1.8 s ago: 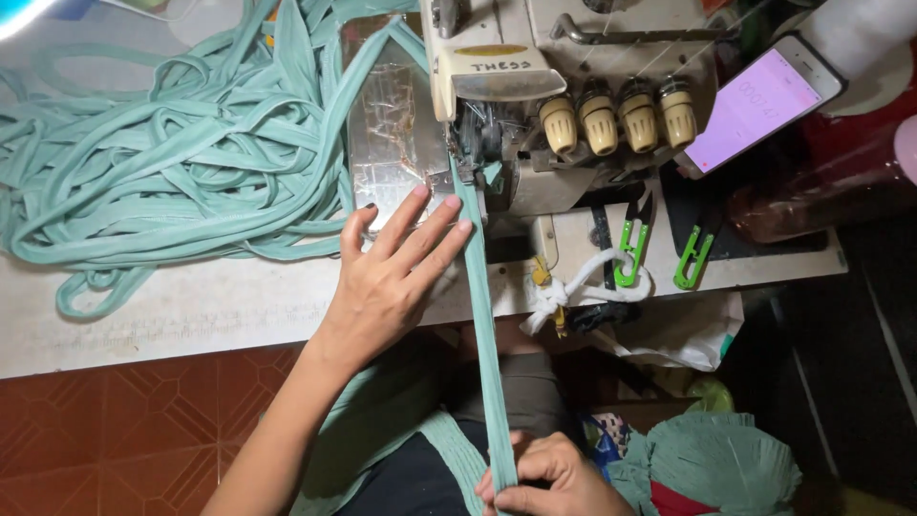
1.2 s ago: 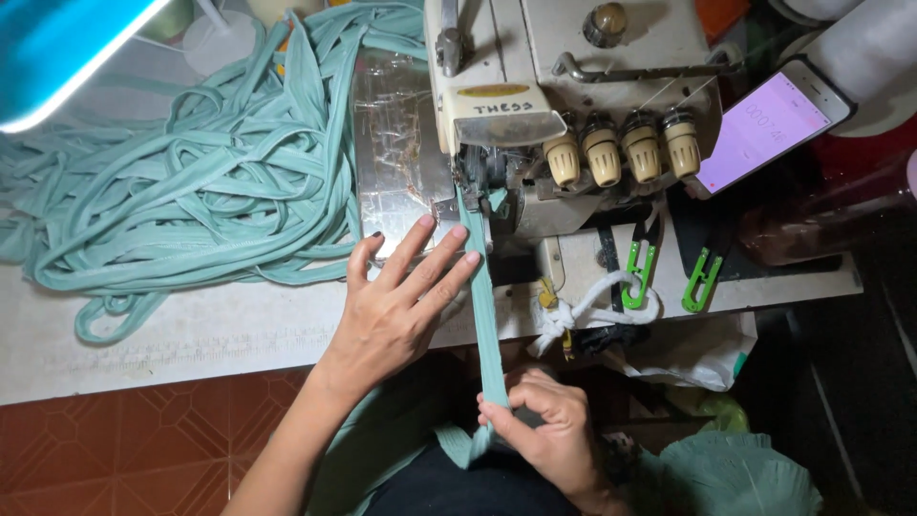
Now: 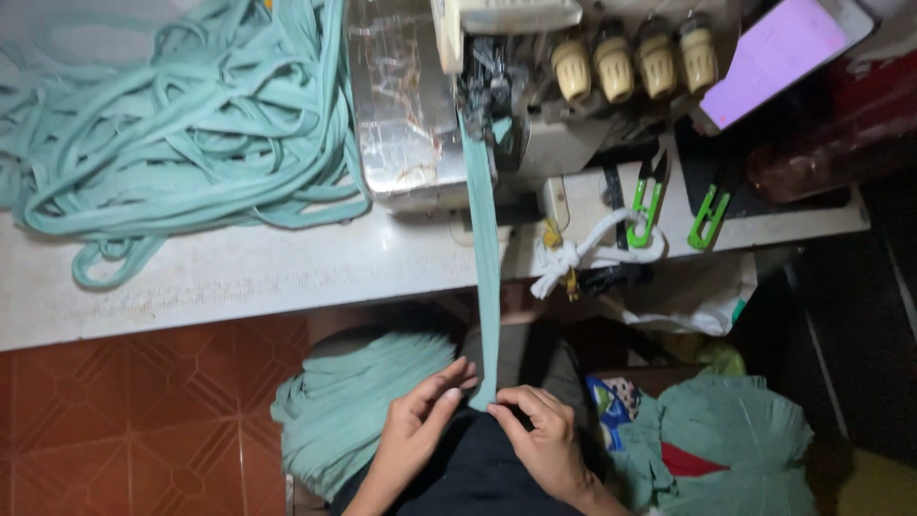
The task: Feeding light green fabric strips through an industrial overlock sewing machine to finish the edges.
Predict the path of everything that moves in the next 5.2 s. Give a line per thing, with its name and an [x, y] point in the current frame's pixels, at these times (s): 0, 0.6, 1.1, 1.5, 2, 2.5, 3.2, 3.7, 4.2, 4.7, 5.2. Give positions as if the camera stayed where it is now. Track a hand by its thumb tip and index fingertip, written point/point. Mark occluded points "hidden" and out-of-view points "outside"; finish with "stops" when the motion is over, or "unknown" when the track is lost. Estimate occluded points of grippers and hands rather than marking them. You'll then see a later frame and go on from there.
light green fabric strip: [487, 294] [477, 308] [478, 304] [509, 323] [493, 309] [488, 282] [481, 232] [476, 182] [478, 218] [478, 228] [477, 231]
left hand: [457, 393]/[465, 361] [481, 429]/[487, 405] [488, 440]/[476, 403] [438, 291]/[446, 267] [470, 219]/[473, 216] [444, 201]/[467, 182] [447, 203]/[470, 178] [456, 196]/[476, 168] [466, 279]/[460, 244] [466, 306]/[469, 301] [466, 313]/[478, 304]
right hand: [491, 403]/[495, 404] [483, 439]/[488, 451] [484, 450]/[476, 428] [544, 513]/[514, 510] [534, 475]/[533, 497] [481, 407]/[516, 412] [473, 278]/[477, 294] [476, 218]/[470, 217] [481, 282]/[482, 251] [483, 296]/[475, 268] [488, 302]/[472, 302]

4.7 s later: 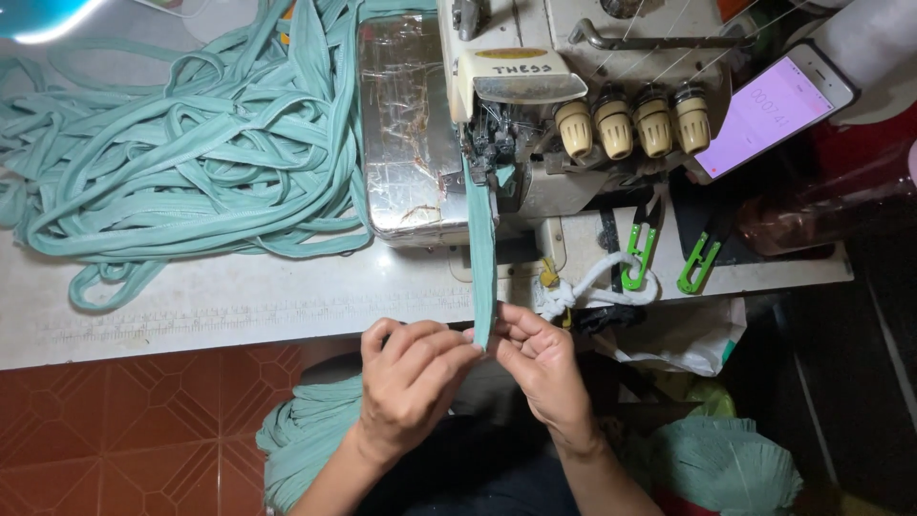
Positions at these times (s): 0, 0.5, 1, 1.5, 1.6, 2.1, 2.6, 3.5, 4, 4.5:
light green fabric strip: [481, 269] [480, 272] [487, 271] [484, 219] [485, 213] [426, 91] [434, 86] [367, 124] stops
left hand: [470, 353]/[473, 348] [469, 360]/[481, 351] [452, 261]/[475, 240] [445, 249]/[471, 240] [438, 251]/[465, 233] [459, 234]/[484, 192] [414, 94]/[410, 30] [305, 401]/[314, 376] [304, 403]/[302, 402] [303, 433]/[300, 425]
right hand: [484, 338]/[477, 310] [489, 346]/[473, 344] [486, 336]/[481, 352] [480, 257]/[473, 266] [481, 245]/[475, 259] [508, 201]/[499, 246] [504, 280]/[498, 319] [493, 252]/[516, 271] [448, 346]/[441, 351] [316, 429]/[319, 421]

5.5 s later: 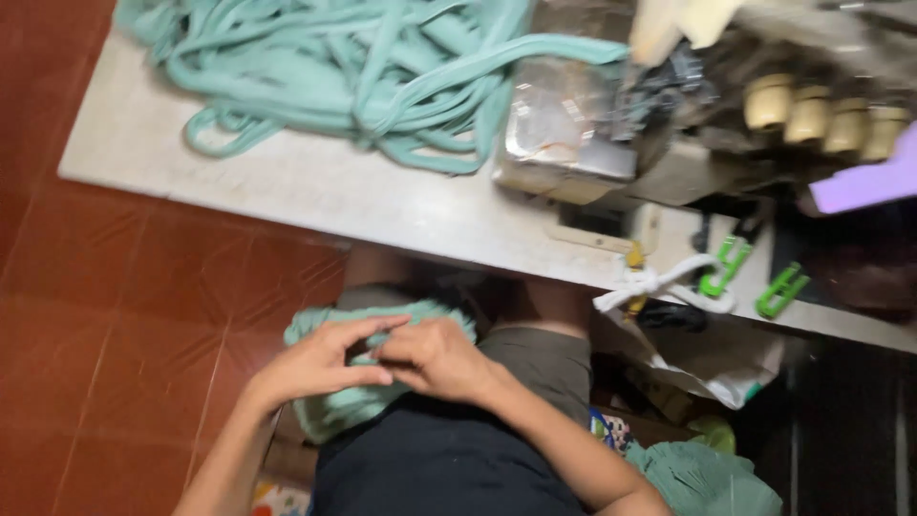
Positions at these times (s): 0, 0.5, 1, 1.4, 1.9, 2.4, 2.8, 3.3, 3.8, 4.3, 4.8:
light green fabric strip: [370, 344] [400, 337] [285, 284] [497, 263] [606, 244] [608, 227] [628, 244] [633, 243] [611, 252] [570, 277] [587, 276]
right hand: [377, 368]/[372, 353] [435, 343]/[425, 345] [488, 318]/[484, 308] [539, 335]/[540, 306] [608, 234]/[601, 204] [613, 302]/[626, 252] [617, 333]/[648, 304] [669, 327]/[672, 330] [621, 338]/[629, 346] [543, 350]/[535, 345] [552, 353]/[537, 354]

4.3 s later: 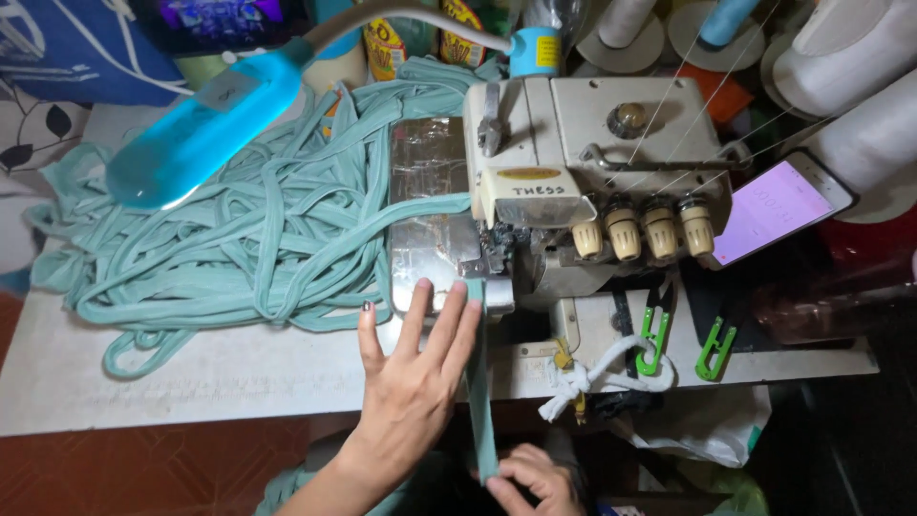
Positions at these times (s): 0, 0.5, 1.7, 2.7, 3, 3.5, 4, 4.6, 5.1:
light green fabric strip: [481, 401] [498, 395] [491, 346] [492, 428] [489, 427] [525, 446] [509, 419] [502, 385] [501, 339]
left hand: [437, 354]/[476, 301] [458, 331]/[496, 275] [467, 367]/[485, 316] outside outside [433, 419]/[456, 390] [462, 339]/[503, 315] [450, 335]/[494, 303] [493, 365]/[496, 307]
right hand: [487, 476]/[479, 471] [497, 476]/[483, 481] [492, 361]/[483, 370] outside outside outside outside [500, 441]/[491, 452] [499, 362]/[489, 363]

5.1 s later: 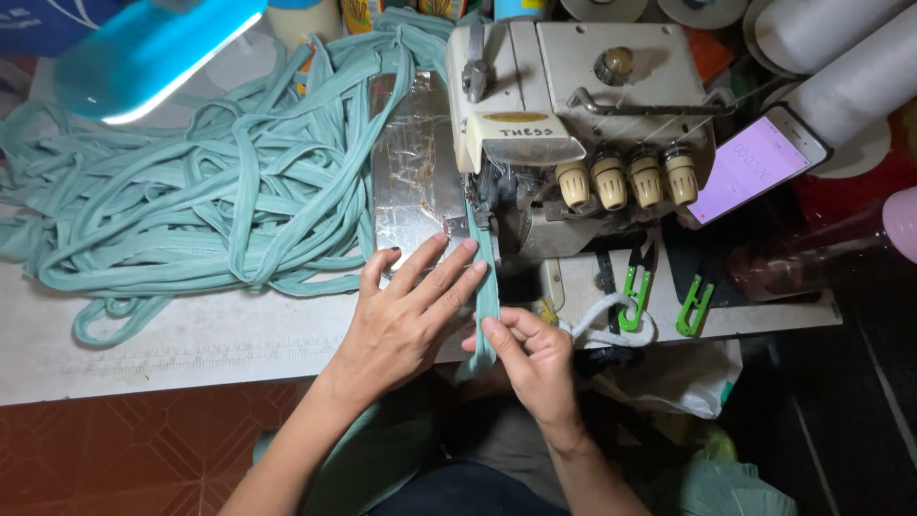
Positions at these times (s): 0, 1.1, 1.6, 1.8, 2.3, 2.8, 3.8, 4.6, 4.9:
light green fabric strip: [487, 298] [480, 362] [476, 369] [475, 366] [507, 392] [493, 372] [487, 295] [414, 128] [413, 125]
left hand: [479, 323]/[481, 264] [462, 489]/[469, 449] outside/[469, 479] outside/[465, 475] [426, 422]/[447, 387] [446, 285]/[485, 264] [455, 292]/[483, 260] [451, 268]/[485, 244] [475, 273]/[501, 238]
right hand: [486, 321]/[475, 323] [473, 497]/[479, 498] outside outside outside [491, 495]/[487, 504] [479, 330]/[469, 335] [504, 276]/[489, 290] [513, 298]/[498, 311]

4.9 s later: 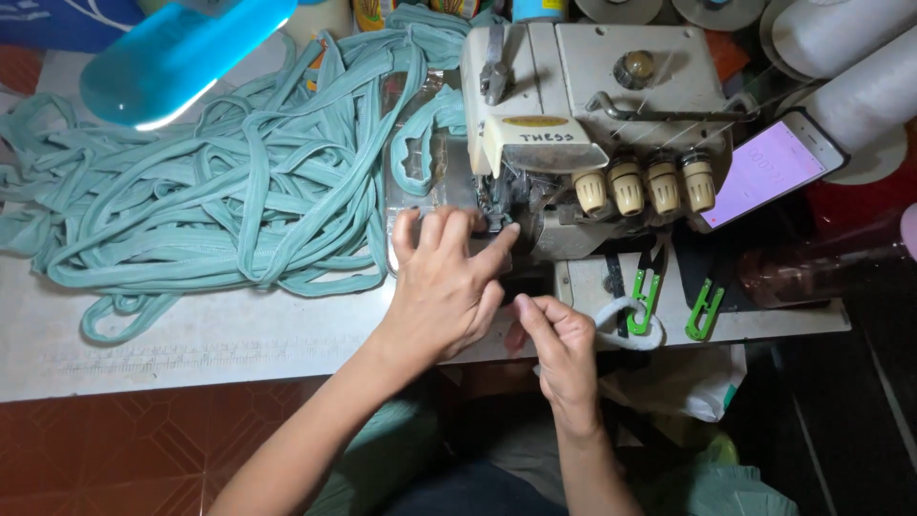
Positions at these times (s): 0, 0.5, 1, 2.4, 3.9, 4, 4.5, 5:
light green fabric strip: [423, 126] [436, 96] [400, 193] [318, 252] [329, 243] stops
light green fabric strip: hidden hidden hidden hidden [355, 469] [365, 455] [389, 384] [531, 397]
left hand: [484, 276]/[510, 241] [462, 167]/[455, 110] [357, 190]/[345, 181] [141, 325]/[132, 314] [279, 499]/[287, 466] [266, 481]/[276, 454] [248, 369]/[270, 335] [516, 411]/[511, 401]
right hand: [520, 300]/[505, 313] [519, 334]/[504, 344] [531, 337]/[517, 342] [455, 405]/[448, 410] [432, 442]/[420, 425] [464, 422]/[452, 415] [500, 404]/[489, 399] [489, 406]/[503, 339]

